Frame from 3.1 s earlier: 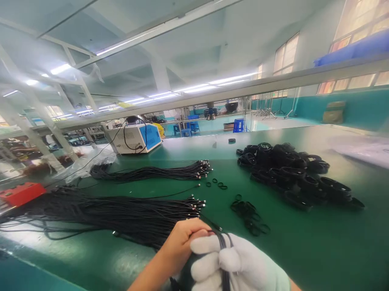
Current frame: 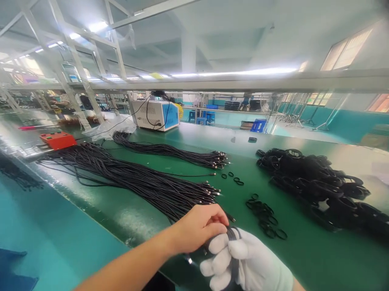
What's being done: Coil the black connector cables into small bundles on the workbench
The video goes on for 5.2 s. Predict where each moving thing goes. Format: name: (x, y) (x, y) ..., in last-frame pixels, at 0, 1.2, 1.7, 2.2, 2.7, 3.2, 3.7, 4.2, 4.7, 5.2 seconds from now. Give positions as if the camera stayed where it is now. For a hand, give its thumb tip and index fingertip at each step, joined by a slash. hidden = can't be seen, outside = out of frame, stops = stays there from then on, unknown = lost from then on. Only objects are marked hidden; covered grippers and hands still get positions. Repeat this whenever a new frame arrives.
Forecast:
black connector cable: (234, 251) (241, 251) (240, 261) (232, 249) (231, 232) (235, 233) (230, 236) (229, 238) (235, 231) (235, 236)
left hand: (224, 230)/(228, 230) (230, 242)/(246, 236) (228, 240)/(246, 243) (227, 230)/(242, 235) (222, 224)/(237, 226) (226, 220)/(227, 215) (222, 222)/(220, 222) (219, 222)/(222, 224) (221, 230)/(223, 228) (220, 225)/(223, 229)
right hand: (234, 249)/(214, 249) (238, 277)/(218, 268) unknown

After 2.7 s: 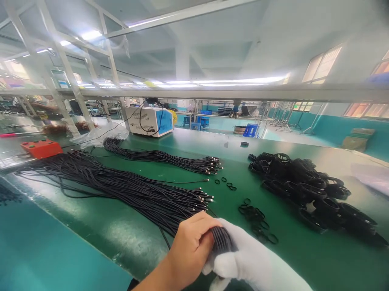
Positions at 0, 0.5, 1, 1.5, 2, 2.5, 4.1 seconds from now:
black connector cable: (222, 242) (226, 242) (221, 246) (221, 247) (227, 240) (226, 245) (249, 232)
left hand: (213, 233)/(228, 235) (218, 229)/(219, 223) (214, 231)/(213, 231) (212, 231)/(214, 233) (213, 239)/(215, 237) (213, 234)/(216, 238) (220, 245)/(217, 247)
right hand: (215, 272)/(204, 238) (221, 246)/(208, 243) (212, 252)/(206, 250) (211, 257)/(208, 256) (220, 232)/(210, 232) (217, 259)/(211, 253) (250, 265)/(233, 239)

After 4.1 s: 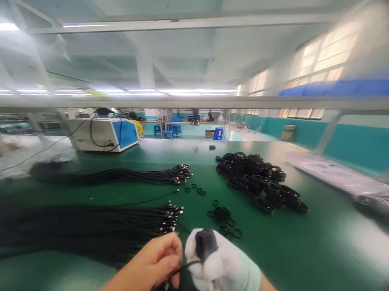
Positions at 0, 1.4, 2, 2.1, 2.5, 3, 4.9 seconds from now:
black connector cable: (206, 245) (202, 251) (205, 245) (206, 238) (191, 250) (190, 241) hidden
left hand: (181, 271)/(179, 274) (182, 272)/(186, 284) (189, 230)/(187, 221) (183, 223)/(185, 214) (181, 237)/(199, 225) (178, 235)/(191, 225) (95, 264)/(102, 262)
right hand: (205, 285)/(192, 258) (196, 288)/(189, 249) (201, 271)/(191, 240) (193, 264)/(188, 236) (196, 248)/(180, 238) (188, 264)/(181, 236) unknown

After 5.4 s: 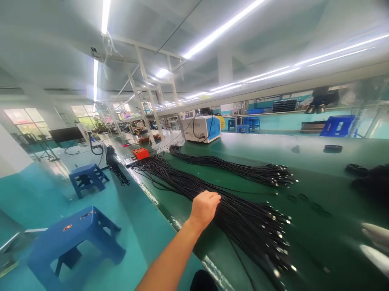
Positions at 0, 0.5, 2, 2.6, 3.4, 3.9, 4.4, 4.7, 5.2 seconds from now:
black connector cable: hidden (330, 259) outside outside (357, 288) outside outside (370, 288) outside
left hand: (217, 199)/(221, 198) (287, 214)/(297, 199) (377, 267)/(370, 274) (288, 236)/(289, 243) (279, 220)/(283, 225) (305, 261)/(305, 272) (346, 271)/(341, 266) (290, 235)/(296, 245) (316, 284)/(310, 280)

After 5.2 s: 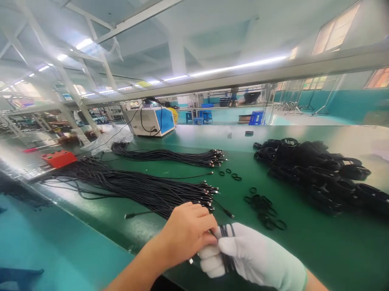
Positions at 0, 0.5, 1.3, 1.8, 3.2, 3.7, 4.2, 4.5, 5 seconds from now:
black connector cable: (227, 248) (227, 228) (220, 246) (227, 255) (234, 258) (223, 264) (219, 244) (224, 234) (223, 234)
left hand: (217, 237)/(214, 237) (204, 219)/(212, 224) (216, 236)/(209, 228) (216, 234)/(216, 232) (223, 247)/(238, 238) (211, 245)/(231, 247) (210, 228)/(225, 232) (213, 221)/(221, 212) (219, 220)/(216, 219)
right hand: (221, 244)/(209, 249) (229, 210)/(218, 206) (214, 238)/(203, 237) (222, 242)/(207, 248) (231, 289)/(214, 278) unknown

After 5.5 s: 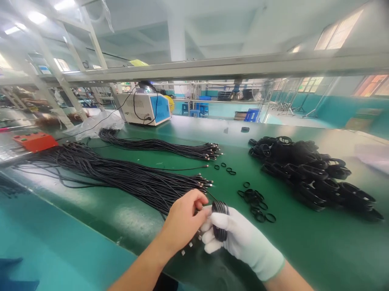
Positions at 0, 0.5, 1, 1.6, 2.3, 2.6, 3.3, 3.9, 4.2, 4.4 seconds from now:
black connector cable: (220, 221) (226, 217) (227, 222) (239, 203) (253, 206) (245, 203) (231, 209) (245, 215) (231, 204) (225, 211)
small black elastic band: hidden hidden hidden (232, 184) (231, 216) (228, 215) (220, 212) hidden hidden hidden
left hand: (207, 216)/(209, 210) (216, 224)/(219, 225) (213, 209)/(216, 210) (233, 189)/(231, 188) (226, 214)/(221, 217) (217, 231)/(221, 227) (215, 213)/(222, 221) (232, 204)/(228, 195) (225, 201)/(226, 190) (214, 202)/(229, 194)
right hand: (212, 217)/(206, 222) (219, 209)/(212, 213) (218, 233)/(213, 231) (232, 213)/(224, 199) (257, 225)/(241, 213) (237, 215)/(231, 202) (221, 221)/(221, 207) (249, 235)/(228, 204) (225, 212)/(222, 194) (227, 218)/(215, 205)

